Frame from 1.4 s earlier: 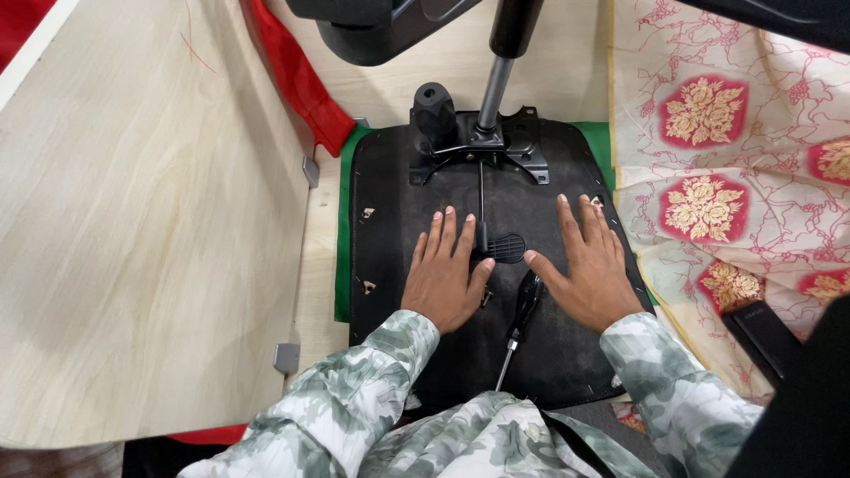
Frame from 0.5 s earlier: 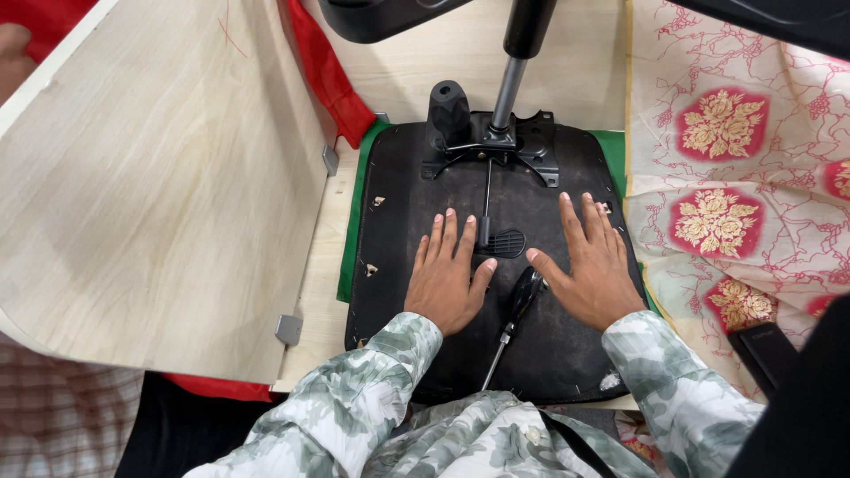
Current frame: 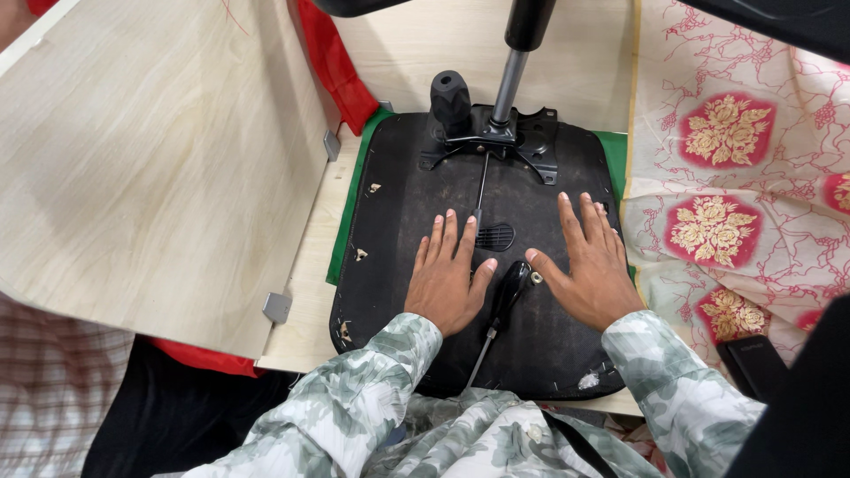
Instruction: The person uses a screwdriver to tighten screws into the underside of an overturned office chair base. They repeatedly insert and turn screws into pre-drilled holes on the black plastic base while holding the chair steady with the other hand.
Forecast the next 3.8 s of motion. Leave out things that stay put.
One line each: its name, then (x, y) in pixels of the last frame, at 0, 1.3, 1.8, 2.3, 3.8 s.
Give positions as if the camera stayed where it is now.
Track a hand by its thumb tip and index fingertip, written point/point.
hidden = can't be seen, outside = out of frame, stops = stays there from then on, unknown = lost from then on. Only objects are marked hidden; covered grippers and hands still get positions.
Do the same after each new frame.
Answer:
black-handled screwdriver: (497, 321) (497, 321) (509, 270) (550, 292) (618, 279)
left hand: (491, 261)/(468, 220) (486, 272)/(491, 222) (504, 268)/(496, 233) (484, 292)/(481, 270) (499, 294)/(506, 282)
right hand: (530, 256)/(567, 196) (518, 267)/(562, 234) (532, 282)/(568, 245) (584, 270)/(580, 263) (592, 274)/(593, 276)

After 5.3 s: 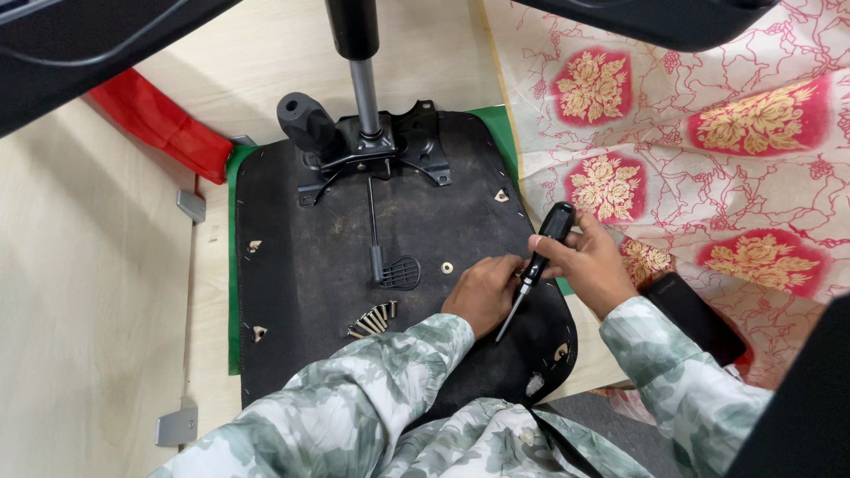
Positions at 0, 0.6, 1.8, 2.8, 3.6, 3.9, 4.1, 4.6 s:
black-handled screwdriver: (534, 268) (555, 243) (563, 227) (566, 216) (557, 220) (560, 222) stops
left hand: (517, 278)/(522, 264) (530, 275)/(536, 263) stops
right hand: (538, 240)/(551, 223) (550, 220)/(570, 195) (559, 206)/(583, 177) (564, 195)/(597, 165) (551, 202)/(579, 145) (552, 199)/(585, 152) stops

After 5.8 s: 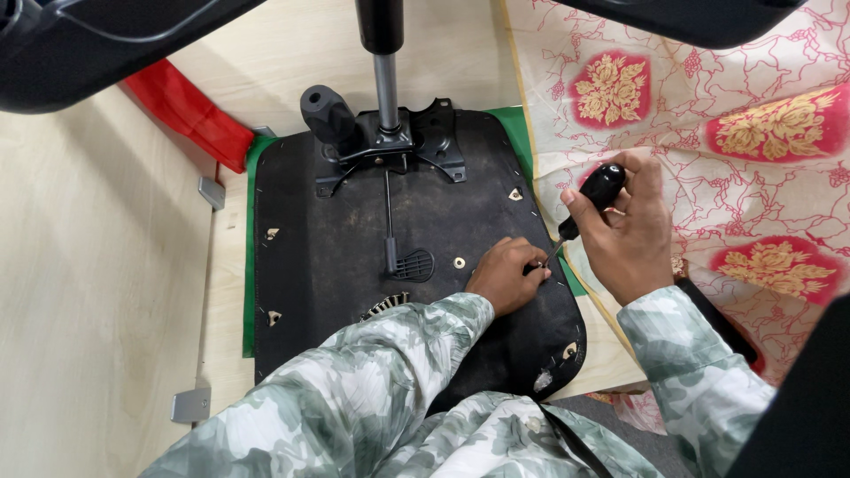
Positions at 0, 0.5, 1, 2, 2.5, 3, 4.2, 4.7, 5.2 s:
right hand: (568, 195)/(611, 165) (587, 186)/(615, 150) (562, 191)/(584, 170) (592, 166)/(600, 165) (592, 173)/(596, 181) (604, 176)/(583, 184) (597, 180)/(589, 187) (627, 170)/(594, 183) (601, 168)/(579, 183)

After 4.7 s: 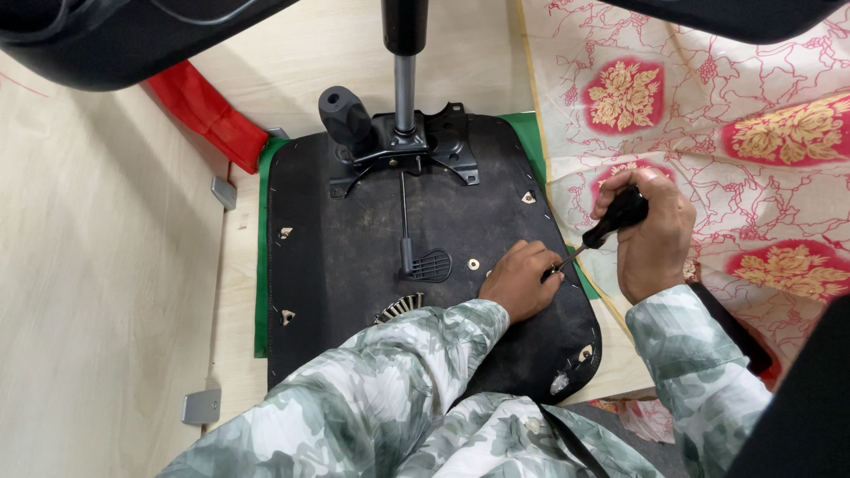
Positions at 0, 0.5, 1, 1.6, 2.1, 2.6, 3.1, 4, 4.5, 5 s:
right hand: (653, 171)/(617, 184) (626, 169)/(603, 184) (637, 167)/(605, 182) (635, 185)/(620, 174) (656, 161)/(623, 191) (609, 181)/(613, 195) (618, 162)/(598, 198) (613, 170)/(610, 180) (648, 152)/(620, 190) (607, 178)/(608, 191)

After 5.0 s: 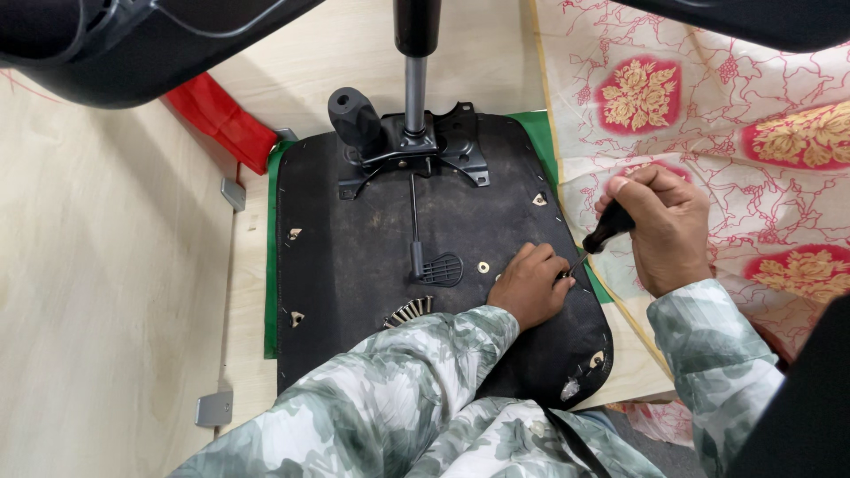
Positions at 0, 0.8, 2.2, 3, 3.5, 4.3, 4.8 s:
right hand: (619, 181)/(620, 194) (645, 162)/(618, 196) (640, 161)/(619, 201) (646, 170)/(614, 186) (611, 188)/(627, 200) (633, 167)/(610, 201) (617, 183)/(603, 188)

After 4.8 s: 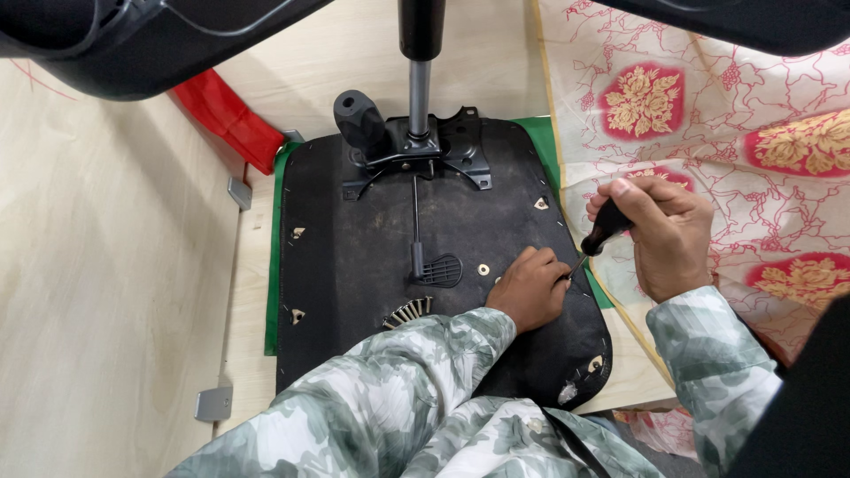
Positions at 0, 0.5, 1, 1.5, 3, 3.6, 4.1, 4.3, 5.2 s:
right hand: (624, 188)/(609, 193) (640, 189)/(618, 192) (652, 169)/(622, 198) (620, 189)/(633, 197) (624, 183)/(628, 193) (639, 181)/(612, 176) (643, 163)/(629, 199) (654, 174)/(618, 188) (628, 196)/(611, 190)

